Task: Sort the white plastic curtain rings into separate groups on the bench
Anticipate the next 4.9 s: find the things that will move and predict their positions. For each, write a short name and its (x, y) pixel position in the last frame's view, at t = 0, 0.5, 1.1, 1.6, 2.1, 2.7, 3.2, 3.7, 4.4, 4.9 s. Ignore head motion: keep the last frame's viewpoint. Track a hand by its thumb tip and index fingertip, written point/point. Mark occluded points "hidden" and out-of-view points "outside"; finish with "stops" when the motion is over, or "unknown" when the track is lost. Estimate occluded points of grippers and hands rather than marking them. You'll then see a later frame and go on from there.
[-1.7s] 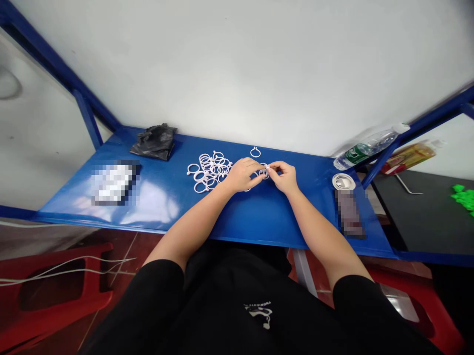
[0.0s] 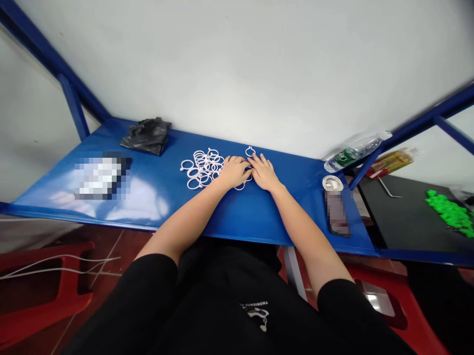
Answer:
white plastic curtain ring: (250, 152) (255, 156) (260, 166) (254, 168) (255, 168) (255, 169) (255, 169) (247, 158) (244, 169) hidden
pile of white curtain rings: (203, 169) (203, 169) (203, 169) (203, 169) (203, 169) (203, 169) (203, 169) (203, 169) (211, 168) (229, 175)
left hand: (250, 171)/(250, 168) (250, 173)/(250, 169) (251, 175)/(250, 169) (252, 166)/(255, 163) (255, 169)/(254, 168) (256, 170)/(254, 170) (255, 169)/(253, 170) (249, 161)/(250, 161) (213, 148)/(201, 145) unknown
right hand: (253, 170)/(247, 159) (255, 168)/(249, 161) (259, 170)/(255, 165) (255, 174)/(252, 176) (254, 170)/(254, 171) (258, 169)/(255, 171) (257, 169)/(254, 172) (258, 170)/(255, 162) (244, 185)/(245, 164) (238, 192)/(240, 167)

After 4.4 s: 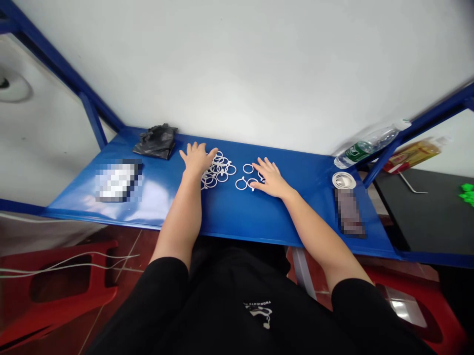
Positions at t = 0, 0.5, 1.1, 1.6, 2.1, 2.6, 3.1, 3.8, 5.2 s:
pile of white curtain rings: (216, 169) (233, 175) (238, 171) (244, 165) (247, 161) (249, 156) stops
right hand: (249, 185)/(250, 164) (244, 192)/(245, 166) (241, 192)/(245, 163) (248, 184)/(254, 160) (250, 180)/(255, 160) (254, 180)/(254, 169) (266, 174)/(257, 166) (265, 172)/(257, 168) (261, 172)/(257, 173)

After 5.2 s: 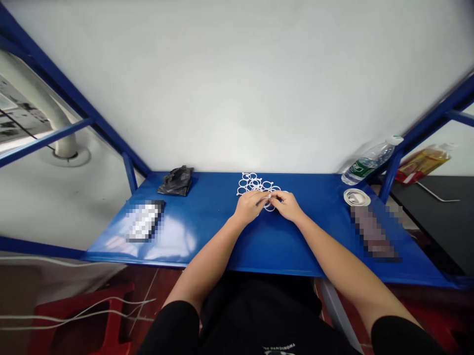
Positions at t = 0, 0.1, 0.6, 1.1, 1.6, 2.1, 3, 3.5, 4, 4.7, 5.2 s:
white plastic curtain ring: (268, 198) (269, 197) (271, 201) (265, 197) (225, 199) (220, 204) stops
white plastic curtain ring: hidden hidden hidden hidden hidden hidden (267, 202) (267, 202) (267, 202) (210, 175) hidden
left hand: (267, 197)/(269, 194) (267, 197)/(270, 194) (269, 199)/(269, 201) (262, 194)/(262, 196) (225, 194)/(222, 196) (248, 189)/(249, 188) (263, 198)/(267, 198) (264, 199)/(266, 199) (265, 199)/(267, 200) (216, 177)/(217, 181) (222, 185)/(220, 189)
right hand: (269, 198)/(266, 199) (270, 199)/(265, 197) (272, 201)/(265, 199) (272, 197)/(267, 188) (262, 209)/(256, 203) (264, 205)/(262, 208) (268, 200)/(266, 199) (270, 201)/(268, 200) (271, 202)/(269, 200) (265, 202)/(260, 199) (260, 212)/(252, 206)

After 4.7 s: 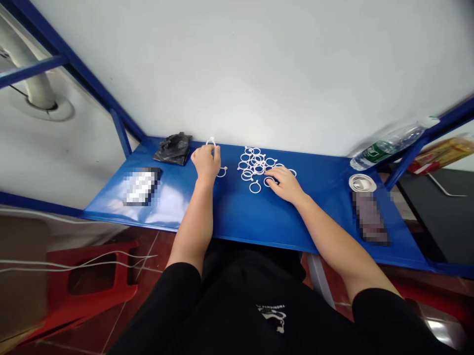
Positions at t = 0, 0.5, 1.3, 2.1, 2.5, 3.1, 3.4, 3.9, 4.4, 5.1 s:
white plastic curtain ring: (210, 145) hidden hidden (213, 170) stops
white plastic curtain ring: hidden hidden hidden (267, 179) (269, 180) (270, 178) (235, 159) (223, 163) (211, 167) (211, 167)
left hand: (217, 148)/(218, 153) (222, 158)/(220, 162) (231, 166)/(236, 162) (265, 177)/(266, 177) (268, 179)/(267, 180) (270, 179)/(267, 181) (239, 160)/(237, 164) (232, 160)/(226, 164) (265, 183)/(263, 183) (268, 180)/(265, 183)
right hand: (267, 180)/(262, 176) (261, 189)/(253, 182) (264, 186)/(257, 181) (270, 175)/(267, 177) (275, 179)/(271, 180) (276, 180)/(271, 182) (275, 177)/(268, 171) (269, 183)/(267, 183) (268, 181)/(267, 184) (273, 181)/(268, 183)

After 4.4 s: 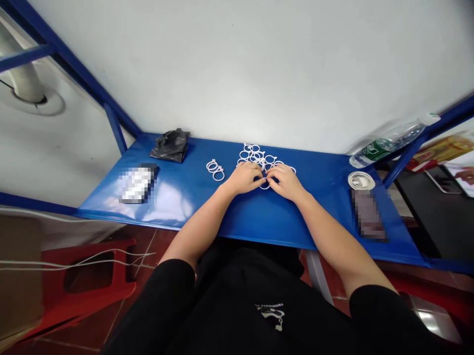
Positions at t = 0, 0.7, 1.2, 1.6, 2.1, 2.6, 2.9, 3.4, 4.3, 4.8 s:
white plastic curtain ring: (264, 182) (268, 179) (242, 164) (209, 155) (209, 156) stops
white plastic curtain ring: hidden (289, 170) (289, 170) (289, 170) (290, 168) (288, 165) (275, 174) (266, 181) (269, 178) (272, 177)
left hand: (264, 180)/(263, 181) (268, 178)/(264, 181) (249, 163)/(244, 167) (222, 156)/(214, 163) (223, 159)/(214, 164) (235, 156)/(230, 151) (270, 178)/(277, 177) (265, 174)/(262, 178) (268, 178)/(268, 179) (271, 182)/(270, 183)
right hand: (268, 179)/(267, 182) (273, 179)/(267, 181) (282, 168)/(277, 160) (285, 166)/(284, 163) (289, 168)/(289, 167) (290, 163)/(289, 164) (275, 178)/(273, 179) (274, 176)/(271, 178) (271, 178)/(267, 177) (274, 183)/(273, 183)

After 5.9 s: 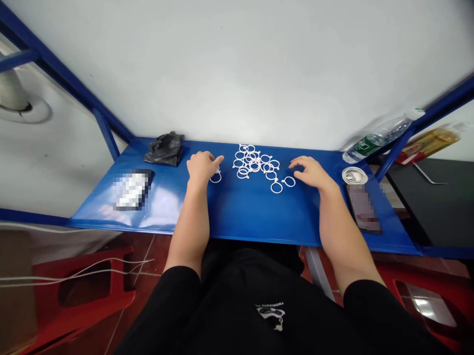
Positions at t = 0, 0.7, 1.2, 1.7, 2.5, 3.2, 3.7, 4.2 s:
white plastic curtain ring: (290, 181) (271, 177) (266, 181) (262, 180) (222, 166) stops
white plastic curtain ring: (276, 187) (276, 187) hidden hidden (275, 187) (269, 179) stops
left hand: (223, 157)/(215, 163) (268, 181)/(270, 175) (263, 179)/(267, 181) (259, 178)/(264, 181) (218, 162)/(220, 158) (269, 183)/(267, 182) (262, 176)/(263, 180) (260, 176)/(263, 179)
right hand: (294, 173)/(287, 170) (274, 174)/(271, 175) (270, 177)/(266, 180) (266, 179)/(261, 181) (275, 181)/(274, 180) (270, 175)/(266, 175) stops

